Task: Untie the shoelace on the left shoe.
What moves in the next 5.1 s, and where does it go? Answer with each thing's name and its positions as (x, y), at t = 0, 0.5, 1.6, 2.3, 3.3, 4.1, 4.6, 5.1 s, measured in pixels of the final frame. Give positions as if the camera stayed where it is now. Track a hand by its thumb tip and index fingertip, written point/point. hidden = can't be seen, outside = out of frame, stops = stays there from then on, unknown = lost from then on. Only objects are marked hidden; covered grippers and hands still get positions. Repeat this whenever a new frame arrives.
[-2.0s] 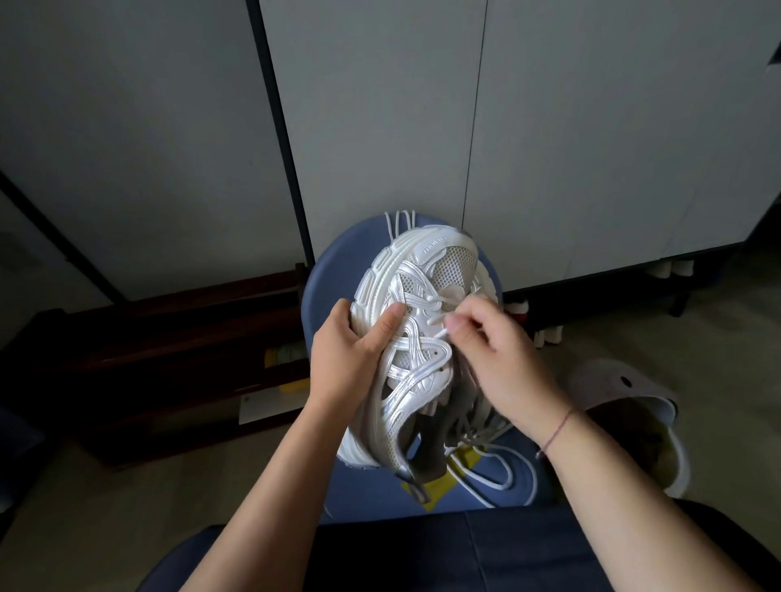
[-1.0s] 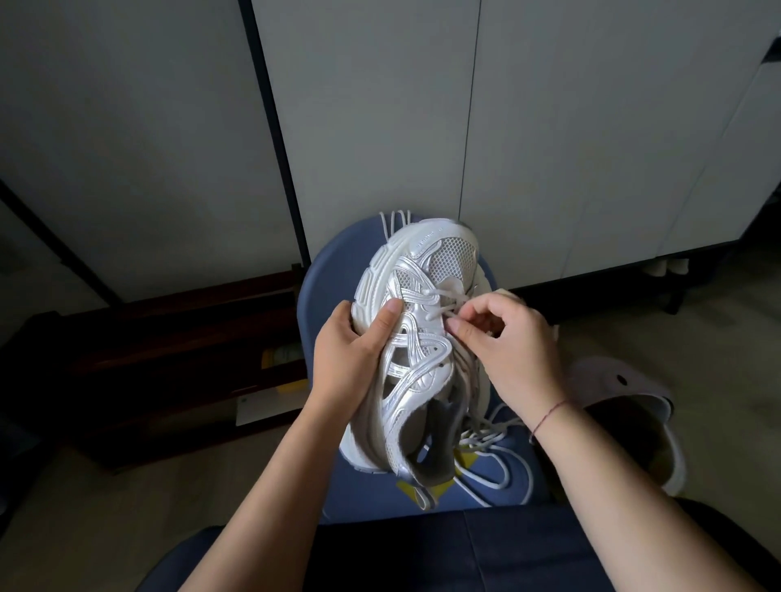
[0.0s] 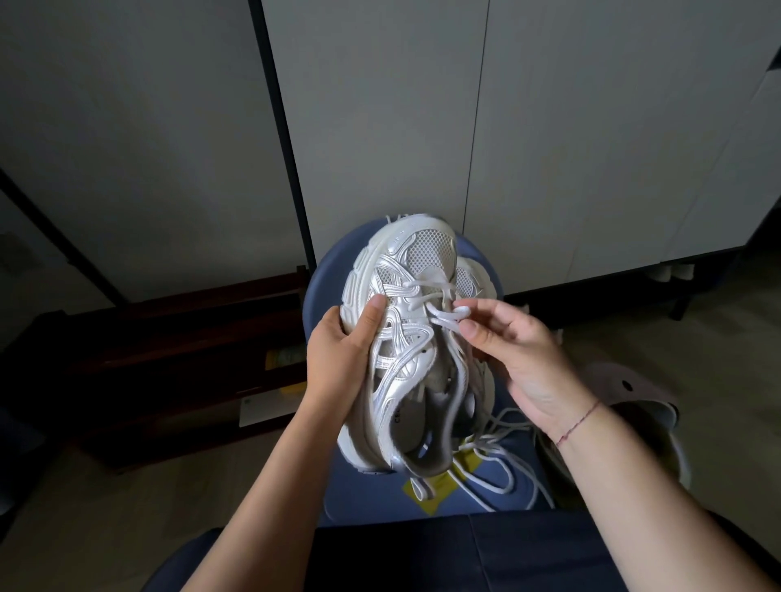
white sneaker: (404, 344) (417, 353) (414, 353) (402, 347) (412, 352) (410, 353) (405, 348) (402, 347)
white shoelace: (447, 312) (463, 313) (469, 309) (475, 316) (462, 320) (461, 324) (477, 317) (489, 314)
left hand: (379, 295)/(371, 312) (395, 302)/(381, 320) (393, 303)/(379, 320) (377, 297)/(369, 313) (390, 301)/(377, 318) (389, 302)/(374, 319) (385, 299)/(371, 315) (382, 299)/(368, 315)
right hand: (463, 330)/(457, 306) (488, 299)/(480, 312) (487, 304)/(484, 317) (462, 333)/(452, 312) (475, 311)/(473, 320) (471, 313)/(471, 325) (532, 297)/(524, 302) (533, 291)/(528, 304)

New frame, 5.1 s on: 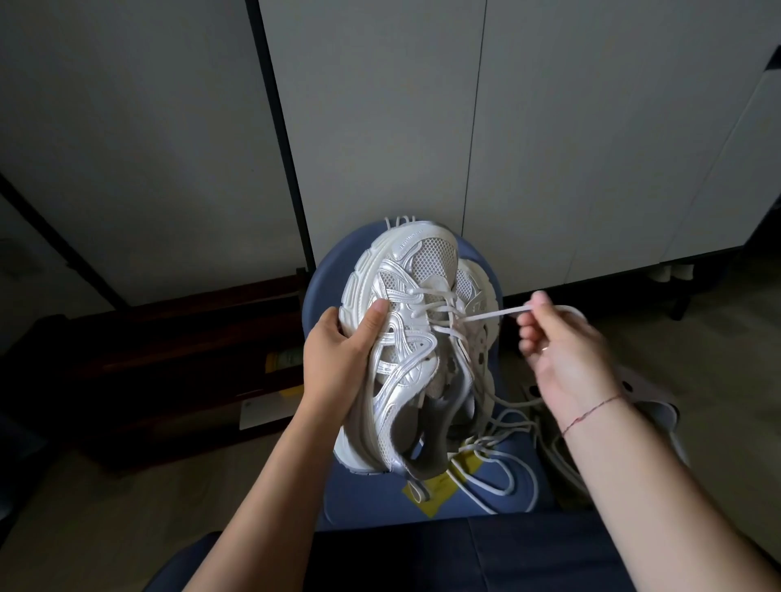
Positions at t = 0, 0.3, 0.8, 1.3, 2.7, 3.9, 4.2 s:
white sneaker: (402, 349) (405, 351) (384, 341) (414, 366) stops
white shoelace: (488, 315) (469, 320) (463, 344) (445, 330) (462, 328) (458, 326) (480, 332)
left hand: (381, 301)/(367, 317) (385, 300)/(369, 319) (361, 291)/(351, 309) (407, 315)/(372, 337) (408, 314)/(381, 332) (406, 313)/(372, 337) (402, 310)/(370, 334)
right hand: (532, 292)/(527, 305) (495, 305)/(491, 315) (477, 320)/(475, 342) (439, 337)/(447, 341) (477, 311)/(495, 343) (466, 305)/(478, 334) (508, 297)/(505, 306)

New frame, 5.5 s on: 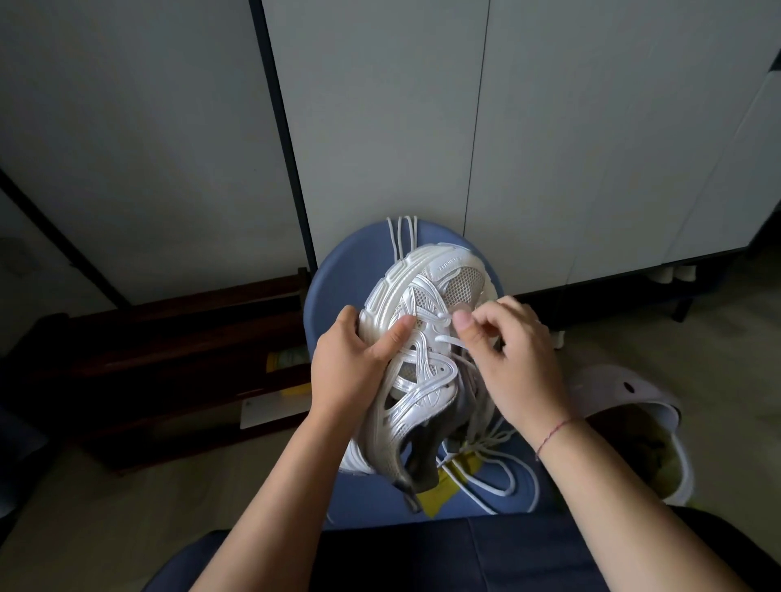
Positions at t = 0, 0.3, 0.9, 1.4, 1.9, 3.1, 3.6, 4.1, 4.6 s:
white sneaker: (419, 364) (421, 365) (414, 363) (415, 361) (423, 369) (410, 361) (423, 374) (412, 368) (401, 361)
white shoelace: (451, 336) (452, 335) (443, 330) (480, 313) (456, 330) (488, 320) (438, 329) (475, 313) (495, 306)
right hand: (460, 309)/(474, 342) (457, 312)/(476, 341) (446, 328)/(458, 335) (499, 292)/(501, 318) (456, 315)/(468, 346) (487, 302)/(482, 331) (439, 324)/(466, 349) (493, 298)/(491, 321) (523, 284)/(528, 316)

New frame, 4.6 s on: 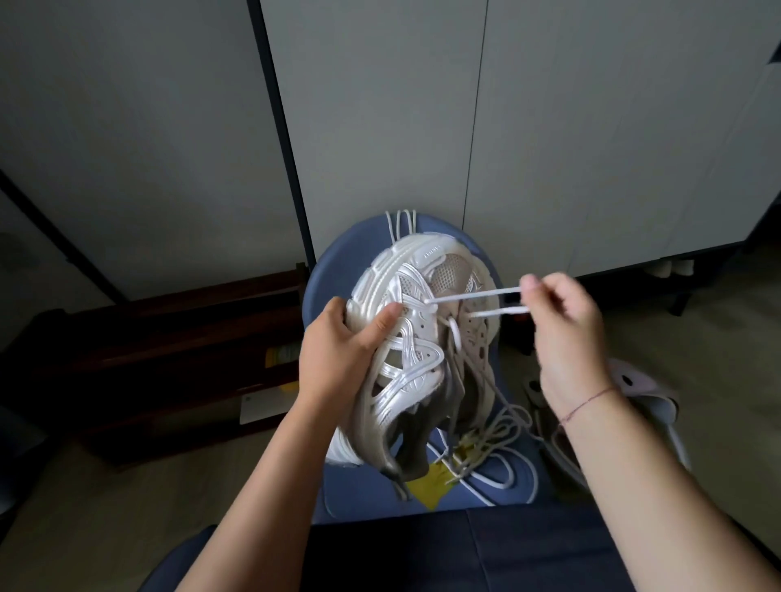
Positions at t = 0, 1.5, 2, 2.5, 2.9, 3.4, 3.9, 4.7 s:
white sneaker: (400, 354) (399, 352) (412, 362) (421, 366) (407, 361) (418, 367) (420, 366) (411, 355)
white shoelace: (494, 299) (503, 294) (463, 307) (445, 320) (511, 296) (461, 333) (462, 317) (479, 319)
left hand: (399, 301)/(361, 327) (395, 300)/(359, 327) (412, 307)/(368, 330) (422, 314)/(373, 335) (406, 307)/(358, 332) (422, 315)/(371, 335) (423, 315)/(374, 335) (396, 301)/(384, 316)
right hand: (522, 277)/(528, 309) (535, 278)/(541, 302) (481, 291)/(489, 317) (455, 308)/(467, 325) (553, 277)/(552, 298) (465, 302)/(470, 333) (463, 306)/(474, 330) (473, 289)/(470, 319)

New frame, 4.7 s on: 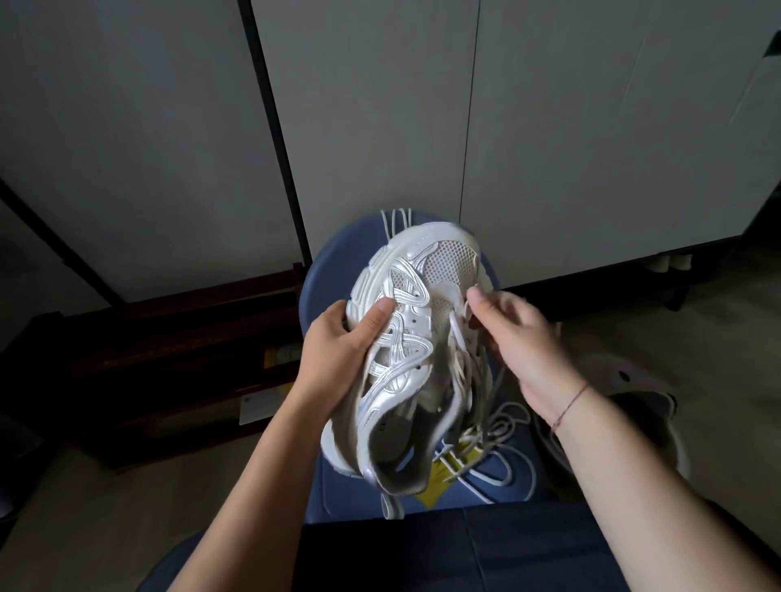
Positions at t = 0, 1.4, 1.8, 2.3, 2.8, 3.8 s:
white sneaker: (406, 354) (392, 345) (377, 335) (383, 337) (372, 335) (415, 350)
white shoelace: (473, 317) (515, 317) (523, 333) (515, 331) (553, 304) (507, 323)
left hand: (390, 300)/(379, 315) (379, 294)/(368, 307) (356, 283)/(351, 302) (365, 284)/(360, 303) (355, 280)/(351, 301) (394, 295)/(387, 309)
right hand: (467, 287)/(465, 318) (528, 271)/(524, 298) (493, 292)/(496, 323) (519, 271)/(512, 298) (573, 252)/(567, 269) (482, 283)/(483, 309)

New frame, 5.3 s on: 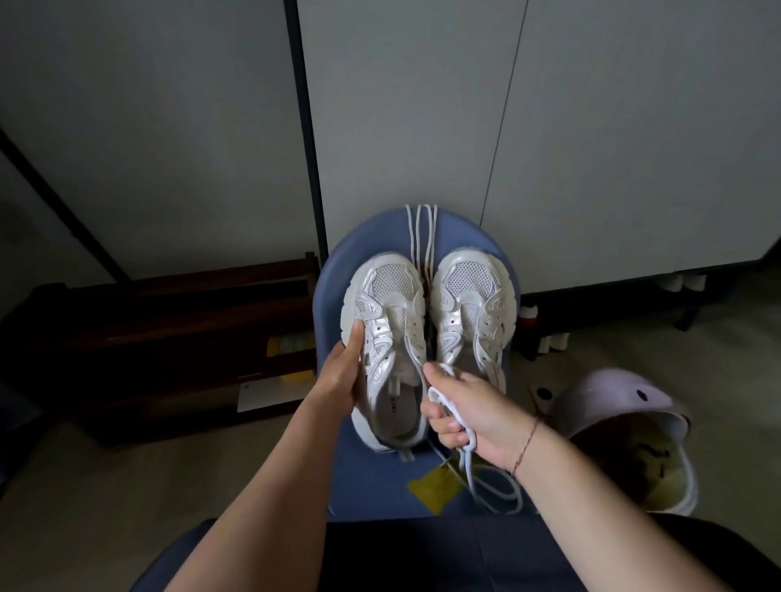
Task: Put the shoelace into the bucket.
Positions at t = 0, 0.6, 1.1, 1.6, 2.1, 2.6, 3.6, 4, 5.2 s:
white shoelace: (458, 421) (510, 389) (564, 377) (550, 375) (593, 408) (594, 503) (592, 503) (590, 482) (600, 457)
white shoelace: (488, 483) (488, 483) (488, 483) (488, 483) (488, 483) (488, 483) (507, 448) (541, 467) (556, 452)
left hand: (368, 313)/(380, 323) (382, 277)/(383, 288) (500, 341)/(494, 401) (497, 345)/(489, 384) (514, 416)/(533, 444) (544, 515)/(525, 486) (534, 500)/(534, 493) (569, 441)/(567, 432) (556, 404)/(544, 439)
right hand: (422, 367)/(430, 384) (494, 311)/(475, 325) (537, 310)/(517, 322) (534, 332)/(542, 352) (562, 340)/(570, 373) (585, 438)/(563, 458) (582, 459)/(537, 444) (564, 434)/(538, 437) (554, 444)/(542, 442)

